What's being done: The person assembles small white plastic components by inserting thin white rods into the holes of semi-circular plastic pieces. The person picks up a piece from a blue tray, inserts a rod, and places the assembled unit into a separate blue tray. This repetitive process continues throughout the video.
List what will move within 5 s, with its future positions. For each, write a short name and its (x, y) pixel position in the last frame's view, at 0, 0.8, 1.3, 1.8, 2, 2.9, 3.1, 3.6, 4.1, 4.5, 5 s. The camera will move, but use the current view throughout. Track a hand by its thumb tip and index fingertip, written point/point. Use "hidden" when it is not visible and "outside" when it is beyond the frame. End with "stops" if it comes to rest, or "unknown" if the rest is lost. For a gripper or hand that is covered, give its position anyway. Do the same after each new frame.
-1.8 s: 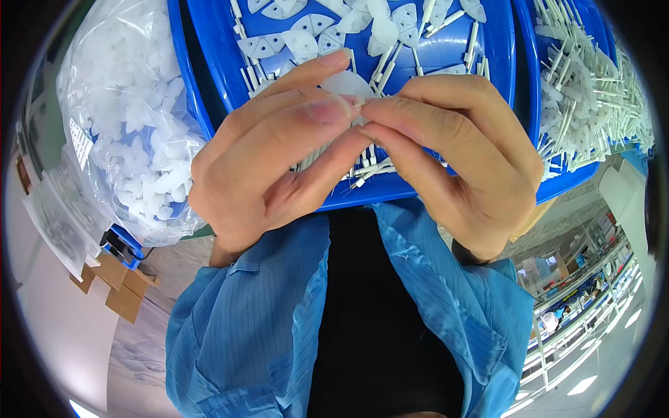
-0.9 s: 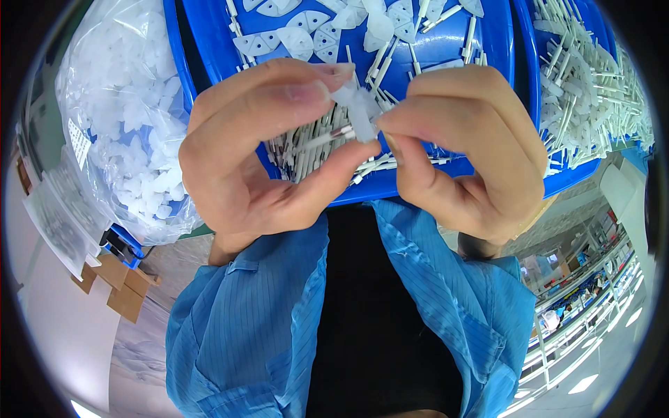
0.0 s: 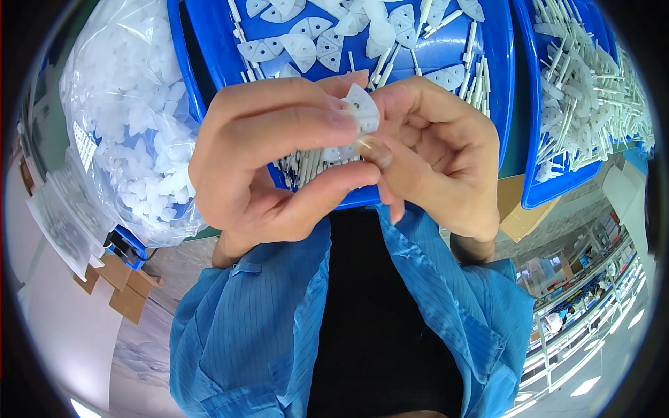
semi-circular white plastic piece: (361, 110) (404, 170) (355, 151) (273, 69) (294, 82) (332, 122) (341, 128) (365, 168) (385, 170) (309, 116) (324, 94)
thin white rod with metal tip: hidden hidden (365, 202) (273, 161) (294, 172) (358, 187) (350, 199) (336, 195) (322, 191) (311, 188) (334, 177)
thin white rod with metal tip: hidden hidden hidden (414, 109) (358, 126) (355, 135) (358, 142) (349, 155) (340, 170) (331, 184) (352, 168)
thin white rod with metal tip: hidden hidden hidden hidden hidden hidden hidden hidden hidden (376, 90) (371, 123)
left hand: (360, 166)/(330, 112) (379, 198)/(373, 206) (348, 220)/(319, 149) (203, 108)/(232, 56) (238, 116)/(257, 62) (350, 200)/(295, 106) (351, 213)/(295, 123) (363, 224)/(343, 129) (355, 205)/(352, 194) (280, 169)/(262, 72) (288, 125)/(283, 72)
right hand: (369, 151)/(362, 118) (415, 190)/(399, 180) (437, 104)/(426, 91) (399, 128)/(403, 98) (355, 144)/(350, 120) (353, 157)/(352, 145) (344, 171)/(340, 152) (353, 187)/(364, 154) (391, 165)/(382, 161) (404, 97)/(400, 75) (366, 135)/(366, 124)

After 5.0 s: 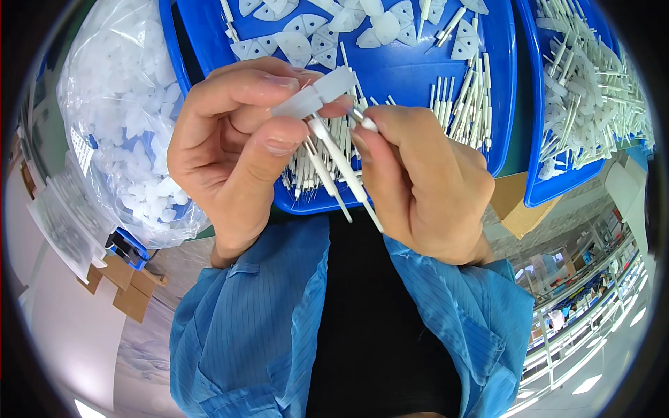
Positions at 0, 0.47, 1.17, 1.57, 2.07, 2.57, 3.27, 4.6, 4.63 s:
semi-circular white plastic piece: (316, 94) (344, 121) (350, 146) (355, 117) (337, 91) (328, 109) (301, 120) (348, 140) (350, 140)
thin white rod with metal tip: (327, 180) hidden hidden (365, 189) (340, 159) (327, 184) hidden hidden hidden
thin white rod with metal tip: (346, 170) (346, 189) (345, 215) (388, 185) (363, 149) (343, 139) (345, 176) hidden hidden
thin white rod with metal tip: (367, 122) (371, 131) (368, 152) (399, 114) (378, 124) (357, 121) (333, 131) hidden hidden
left hand: (278, 128)/(275, 73) (355, 187)/(302, 116) (339, 213)/(301, 136) (308, 212)/(282, 106) (305, 129)/(279, 79) (318, 153)/(288, 94) (280, 172)/(262, 100) (349, 169)/(318, 129) (350, 168)/(318, 136)
right hand: (363, 134)/(362, 124) (364, 141)/(364, 129) (354, 169)/(354, 146) (390, 135)/(370, 147) (366, 162)/(411, 130) (339, 162)/(359, 149) (333, 159)/(336, 134) (375, 155)/(357, 116) (374, 159)/(355, 119)

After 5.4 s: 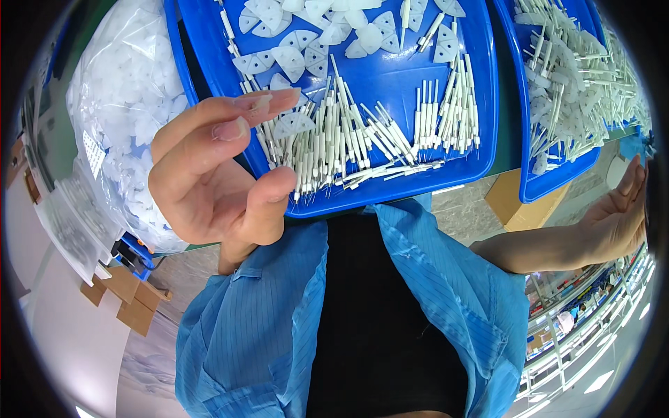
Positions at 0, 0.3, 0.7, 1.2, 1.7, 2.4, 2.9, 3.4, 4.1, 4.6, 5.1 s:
semi-circular white plastic piece: hidden hidden (280, 104) (282, 106) (304, 102) (319, 105) (330, 117) (315, 96) (129, 113) (203, 83) (331, 91)
thin white rod with metal tip: hidden hidden (404, 154) (418, 120) (348, 141) (369, 154) (401, 154) (368, 191) hidden hidden hidden
thin white rod with metal tip: hidden hidden hidden (203, 16) (203, 16) (203, 16) (203, 16) (203, 16) outside (380, 73) (354, 107)
left hand: (295, 187)/(220, 110) (291, 81)/(257, 37) (301, 99)/(283, 69) (292, 127)/(285, 72) (300, 125)/(277, 70) (307, 131)/(282, 107) (304, 133)/(290, 106) (285, 117)/(266, 92) (122, 148)/(118, 107) (189, 112)/(184, 65) (315, 133)/(291, 83)

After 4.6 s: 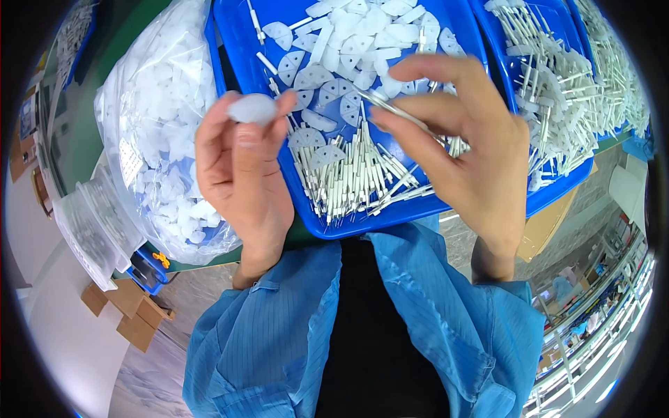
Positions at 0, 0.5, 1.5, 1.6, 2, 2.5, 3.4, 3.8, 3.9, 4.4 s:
semi-circular white plastic piece: (253, 109) (359, 124) (350, 129) (347, 128) (356, 131) (362, 141) (361, 191) (357, 201) (353, 184) (355, 163)
thin white rod with metal tip: (402, 115) (382, 138) (392, 171) (398, 171) (397, 176) (396, 178) (387, 195) (378, 208) (373, 191) hidden
left hand: (241, 132)/(236, 91) (344, 158)/(328, 116) (341, 151)/(324, 127) (339, 150)/(322, 125) (349, 157)/(322, 115) (348, 161)/(331, 133) (370, 211)/(327, 154) (350, 262)/(316, 173) (366, 241)/(325, 149) (377, 191)/(344, 173)
right hand: (393, 114)/(408, 99) (379, 158)/(377, 147) (375, 175)/(379, 172) (379, 173)/(383, 169) (380, 173)/(381, 171) (379, 175)/(382, 177) (353, 215)/(368, 196) (335, 221)/(354, 202) (349, 206)/(354, 182) (376, 194)/(371, 171)

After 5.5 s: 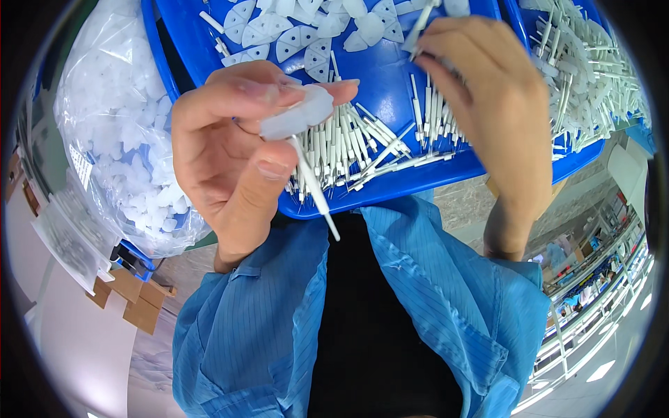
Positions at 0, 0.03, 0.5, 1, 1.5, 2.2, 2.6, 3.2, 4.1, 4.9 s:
semi-circular white plastic piece: (298, 113) (295, 111) (286, 90) (290, 83) (309, 91) (315, 110) (324, 116) (348, 136) (349, 131) (363, 116)
thin white rod with metal tip: (314, 186) (309, 184) (304, 168) (315, 156) (315, 162) (335, 169) (327, 187) hidden hidden hidden
thin white rod with metal tip: (420, 52) (412, 61) (381, 131) (365, 131) (371, 138) (346, 116) (346, 127) hidden hidden hidden
left hand: (277, 163)/(264, 91) (272, 156)/(263, 86) (240, 123)/(253, 60) (258, 114)/(262, 60) (276, 125)/(281, 78) (331, 163)/(278, 97) (312, 170)/(284, 108) (341, 193)/(196, 108) (323, 177)/(277, 201) (347, 169)/(317, 127)
right hand: (435, 59)/(432, 40) (434, 68)/(429, 50) (367, 135)/(370, 111) (344, 137)/(347, 128) (349, 137)/(350, 129) (349, 139)/(345, 123) (332, 159)/(325, 131) (341, 158)/(344, 128) (363, 153)/(358, 118) (366, 155)/(362, 120)

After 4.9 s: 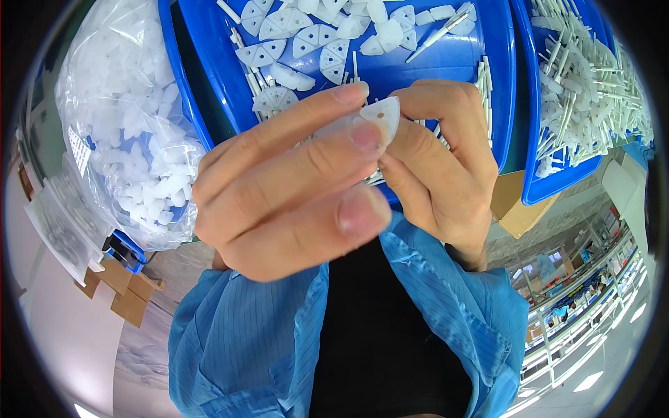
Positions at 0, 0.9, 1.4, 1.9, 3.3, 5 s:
semi-circular white plastic piece: (378, 121) (390, 155) (347, 189) (369, 147) (360, 135) (333, 122)
thin white rod with metal tip: (437, 37) (437, 37) (437, 37) (430, 12) (467, 149) (416, 137)
left hand: (358, 172)/(344, 130) (356, 185)/(351, 175) (352, 205)/(310, 235) (352, 185)/(297, 154) (355, 189)/(286, 116) (337, 180)/(290, 102)
right hand: (375, 159)/(375, 124) (376, 180)/(359, 125) (385, 177)/(345, 127) (423, 25)/(434, 20) (404, 135)/(422, 99) (362, 142)/(375, 98)

